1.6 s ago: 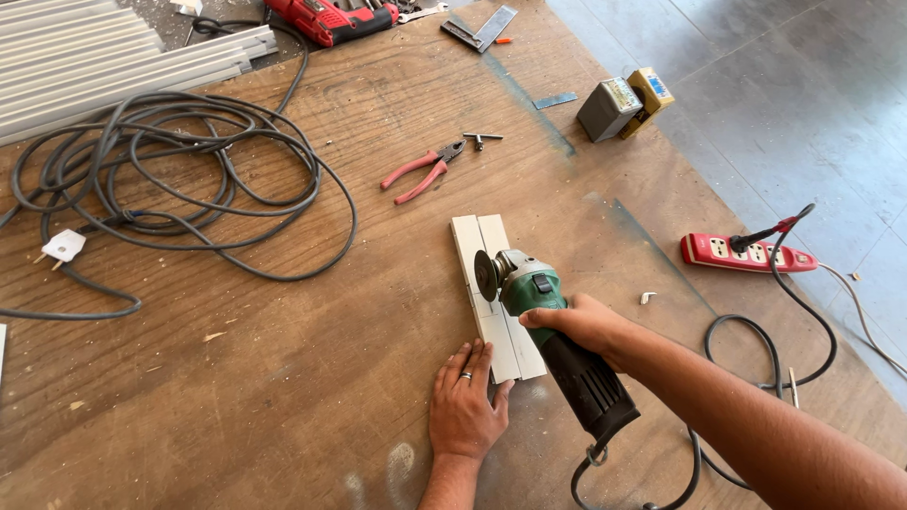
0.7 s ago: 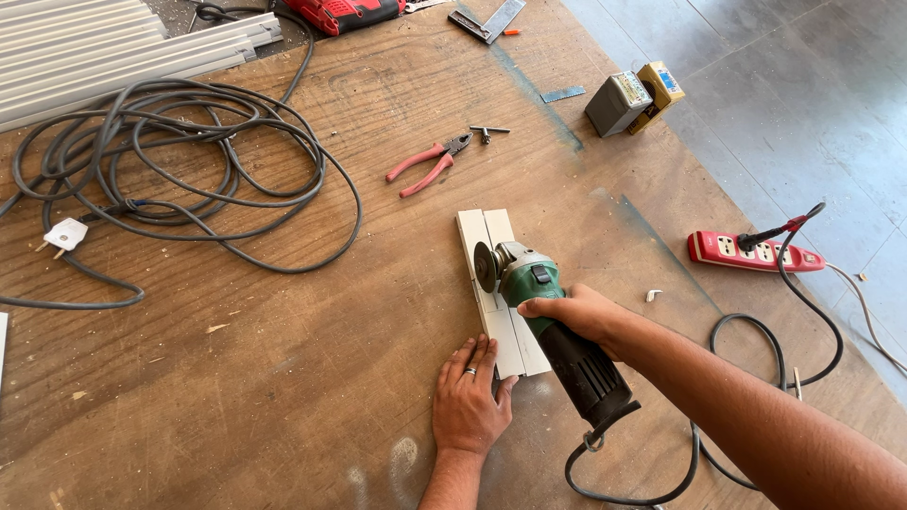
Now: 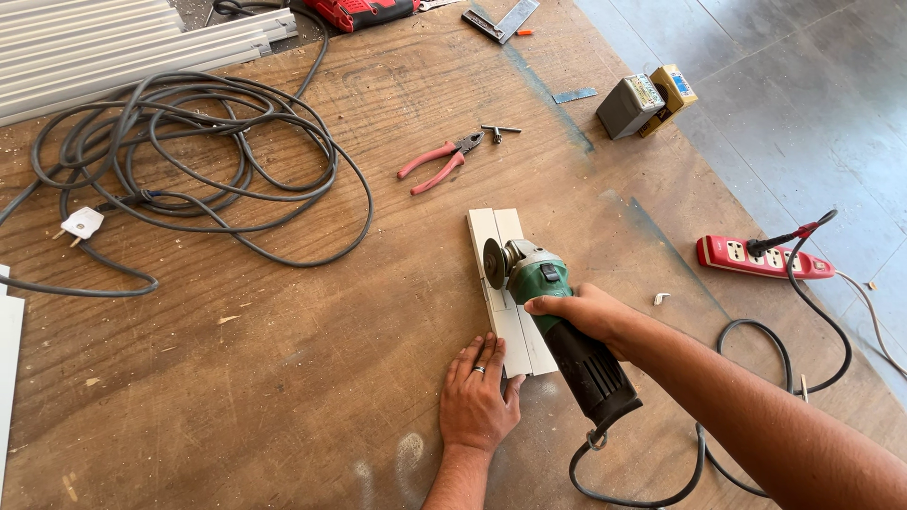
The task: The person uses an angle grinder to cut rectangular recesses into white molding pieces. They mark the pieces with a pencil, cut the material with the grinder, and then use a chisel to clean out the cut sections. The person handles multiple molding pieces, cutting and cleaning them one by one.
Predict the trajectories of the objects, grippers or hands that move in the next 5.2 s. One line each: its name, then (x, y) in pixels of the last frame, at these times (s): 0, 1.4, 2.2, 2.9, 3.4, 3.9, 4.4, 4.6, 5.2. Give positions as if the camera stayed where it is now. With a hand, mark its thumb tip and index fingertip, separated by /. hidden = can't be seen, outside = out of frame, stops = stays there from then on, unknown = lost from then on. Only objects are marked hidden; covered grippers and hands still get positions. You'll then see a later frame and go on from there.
green and black angle grinder: (563, 331) (561, 339) (565, 354) (565, 360) (670, 394) (727, 434) (719, 427) (724, 426) (690, 380)
white molding piece: (530, 317) (528, 317) (521, 293) (521, 287) (535, 297) (488, 282) (480, 277) (494, 286) (550, 307)
white molding piece: (497, 295) (495, 296) (496, 294) (496, 290) (503, 296) (465, 263) (461, 253) stops
left hand: (521, 373)/(497, 341) (521, 373)/(497, 341) (521, 374)/(497, 341) (518, 374)/(496, 339) (552, 365)/(476, 323) (445, 331)/(431, 269) (433, 327)/(416, 289) (445, 333)/(435, 296) (512, 346)/(496, 309)
right hand: (529, 309)/(553, 320) (529, 319)/(549, 329) (534, 333)/(555, 342) (535, 340)/(553, 350) (648, 358)/(644, 380) (715, 401)/(701, 423) (704, 399)/(694, 417) (704, 391)/(698, 409) (663, 361)/(662, 365)

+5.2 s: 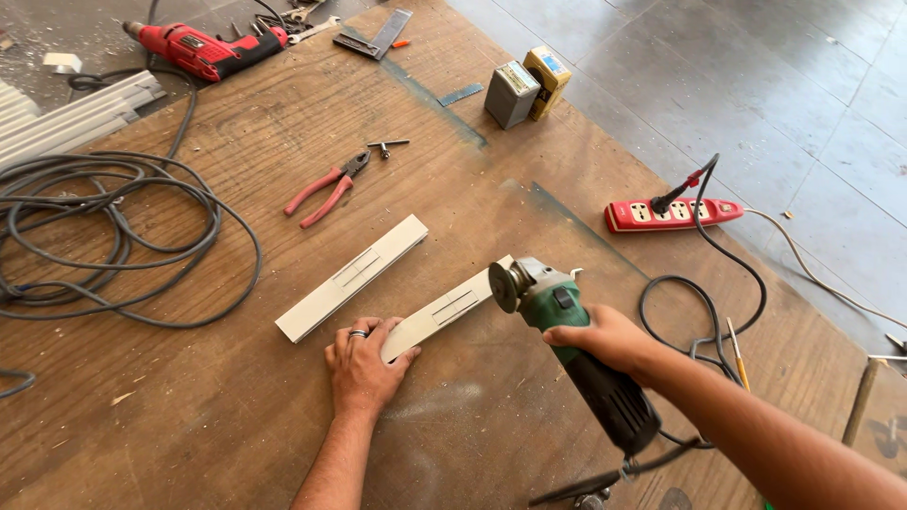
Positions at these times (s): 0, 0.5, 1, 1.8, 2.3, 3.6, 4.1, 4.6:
green and black angle grinder: (581, 351) (559, 333) (558, 330) (557, 331) (557, 332) (518, 351) stops
white molding piece: (449, 309) (449, 306) (449, 306) (448, 306) (447, 306) (432, 311) stops
right hand: (549, 339)/(559, 341) (529, 325)/(543, 319) (528, 325)/(542, 318) (527, 325)/(542, 319) (529, 328)/(546, 322) (484, 345)/(506, 338) stops

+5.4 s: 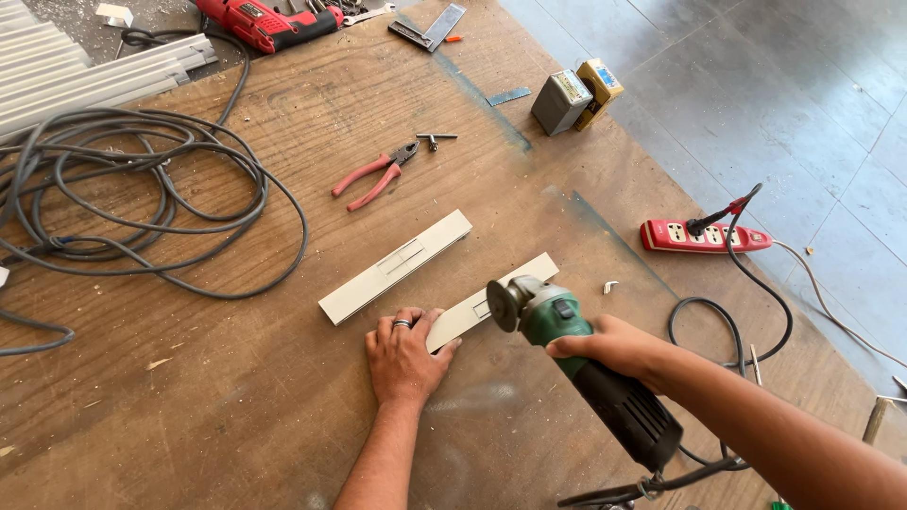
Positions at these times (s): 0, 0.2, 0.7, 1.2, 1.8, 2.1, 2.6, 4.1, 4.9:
green and black angle grinder: (585, 366) (595, 363) (569, 348) (538, 307) (537, 309) (535, 307) (537, 307) (507, 321) (505, 319)
white molding piece: (395, 266) (395, 266) (426, 282) stops
left hand: (457, 346)/(435, 312) (472, 346)/(438, 304) (394, 320)/(370, 291) stops
right hand: (555, 352)/(570, 354) (562, 342)/(576, 348) (538, 330)/(552, 335) (503, 291)/(522, 293) (502, 295)/(522, 294) (501, 294)/(523, 293) (501, 296)/(527, 293) (463, 311)/(484, 309) (462, 312)/(486, 305)

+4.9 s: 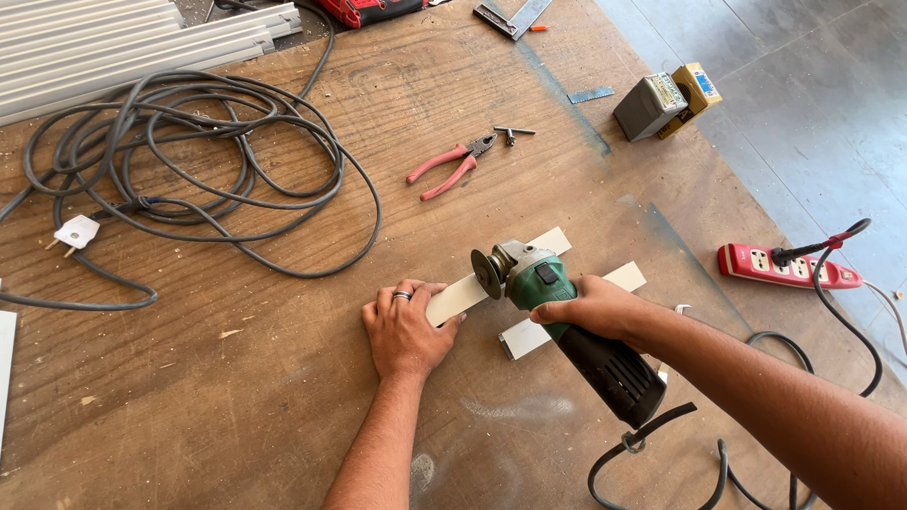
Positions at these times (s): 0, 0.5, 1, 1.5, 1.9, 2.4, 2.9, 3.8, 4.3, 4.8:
green and black angle grinder: (571, 330) (571, 332) (575, 335) (705, 406) (722, 455) (796, 442) (774, 378) (762, 390) stops
white molding piece: (543, 329) (543, 329) (543, 329) (543, 329) (543, 329) (543, 329) (543, 329) (528, 344) (544, 371) (545, 384)
white molding piece: (485, 282) (484, 283) (487, 280) (495, 281) (504, 284) stops
long yellow screwdriver with green handle: hidden hidden hidden (862, 494) (862, 494) (862, 494) (862, 494) (862, 494) outside (757, 453)
left hand: (459, 319)/(438, 288) (458, 320)/(437, 288) (460, 317)/(439, 286) (471, 329)/(431, 279) outside/(660, 490) outside/(745, 500) (629, 384)/(600, 339) (523, 429)/(492, 396) (496, 432)/(477, 387) (487, 433)/(472, 385)
right hand: (536, 320)/(557, 314) (538, 321)/(561, 315) (542, 321)/(559, 319) (725, 341)/(657, 370) (742, 435)/(685, 425) (751, 435)/(747, 430) (738, 373)/(740, 369) (862, 503)/(891, 500) outside (836, 467)/(771, 430)

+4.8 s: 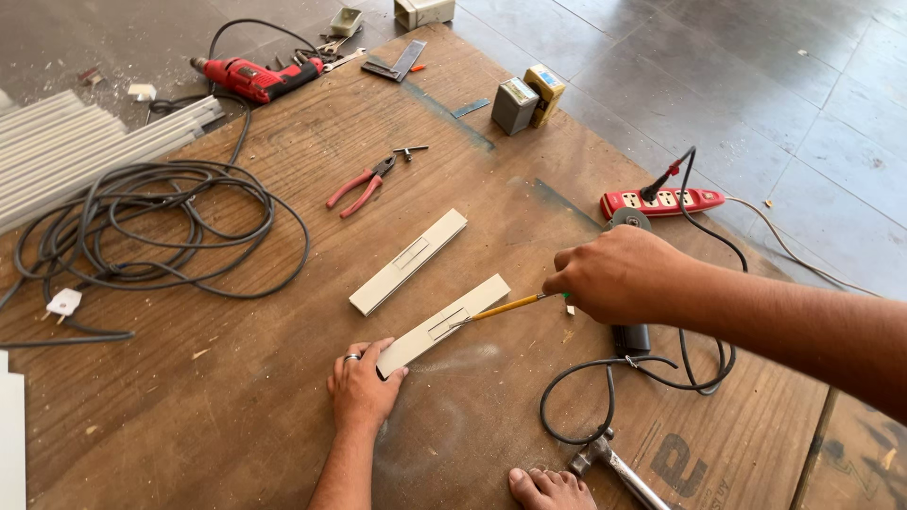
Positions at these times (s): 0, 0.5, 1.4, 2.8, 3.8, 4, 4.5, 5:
white molding piece: (444, 326) (439, 323) (424, 316) (402, 291) (450, 294) (454, 305) (446, 295) (442, 289)
long yellow screwdriver with green handle: (522, 302) (501, 290) (475, 246) (376, 210) (561, 351) (565, 335) (536, 266) (515, 260)
left hand: (405, 374)/(387, 341) (403, 372)/(385, 339) (397, 360)/(376, 329) (370, 303)/(352, 282) (414, 338)/(405, 326) (412, 338)/(401, 329) (415, 330)/(401, 326) (416, 328)/(400, 322)
right hand: (577, 298)/(550, 292) (550, 275)/(530, 276) (506, 226)/(488, 227) (395, 188)/(401, 191) (615, 399)/(594, 369) (609, 374)/(588, 344) (586, 259)/(565, 255) (552, 253)/(541, 254)

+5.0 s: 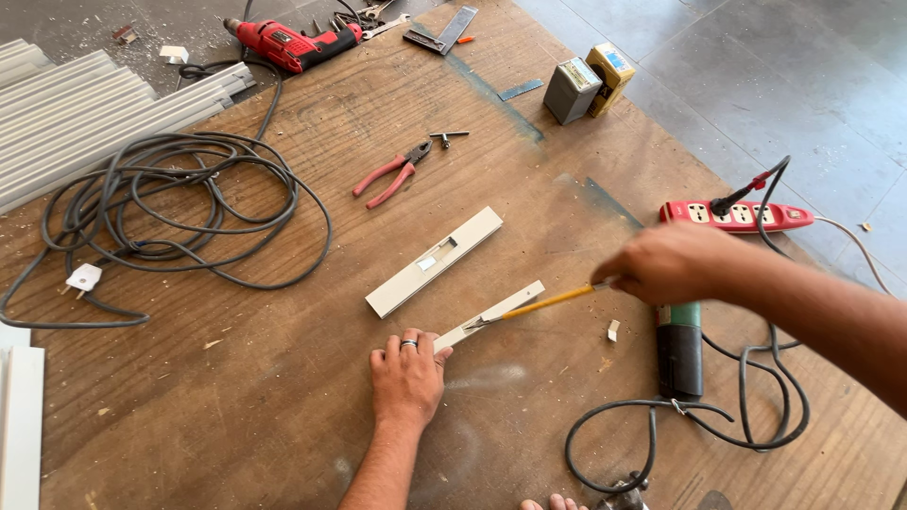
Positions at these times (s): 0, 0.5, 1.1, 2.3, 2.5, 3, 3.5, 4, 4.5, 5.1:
white molding piece: (478, 323) (478, 324) (484, 340) (485, 349) stops
white molding piece: (434, 261) (434, 261) (434, 261) (434, 261) (433, 257) (420, 301) (483, 425) (484, 433) (482, 430) (485, 441)
long yellow screwdriver with green handle: (567, 296) (570, 364) (590, 301) (590, 301) (574, 295) (631, 318) (683, 479) (720, 466) (748, 444) (679, 438)
small white cut-out strip: hidden hidden (477, 338) (608, 144) (631, 154) stops
left hand: (446, 349)/(429, 339) (448, 354)/(433, 339) (455, 386)/(444, 344) (446, 342)/(416, 316) (404, 302)/(366, 271) (361, 262)/(362, 254) (449, 319)/(450, 322) (464, 305)/(464, 311) stops
right hand: (611, 290)/(596, 286) (619, 392)/(611, 373) (526, 348)/(542, 317) (550, 305)/(571, 293) (547, 336)/(569, 315) (630, 345)/(626, 350) (675, 442)/(667, 418) (692, 414)/(677, 392) (708, 385)/(697, 361) (669, 391)/(668, 368)

